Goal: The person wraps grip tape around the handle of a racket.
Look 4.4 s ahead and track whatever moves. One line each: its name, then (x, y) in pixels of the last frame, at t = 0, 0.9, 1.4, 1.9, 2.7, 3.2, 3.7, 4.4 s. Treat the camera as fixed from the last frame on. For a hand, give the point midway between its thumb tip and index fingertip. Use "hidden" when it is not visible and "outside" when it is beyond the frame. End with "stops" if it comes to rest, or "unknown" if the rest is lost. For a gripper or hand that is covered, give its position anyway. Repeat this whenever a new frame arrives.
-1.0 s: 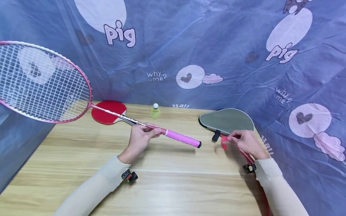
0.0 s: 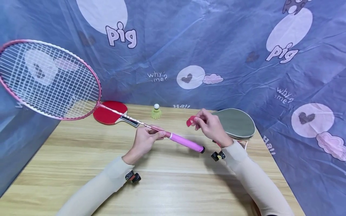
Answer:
pink badminton racket: (122, 115) (124, 112) (123, 113) (117, 115) (117, 115) (117, 114) (116, 114) (112, 116)
red grip tape strip: (238, 143) (240, 155) (239, 154) (239, 155) (237, 156) stops
right hand: (198, 120) (174, 126) (174, 126) (171, 131) (172, 132) (171, 135) (171, 134) (169, 140)

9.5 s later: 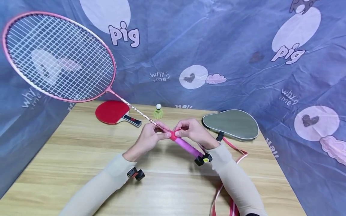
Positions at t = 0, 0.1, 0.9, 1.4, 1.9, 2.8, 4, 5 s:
pink badminton racket: (130, 106) (129, 105) (125, 108) (130, 106) (129, 107) (126, 109) stops
red grip tape strip: (220, 190) (218, 188) (215, 189) (216, 188) (215, 185) (215, 179) (212, 178) (211, 175)

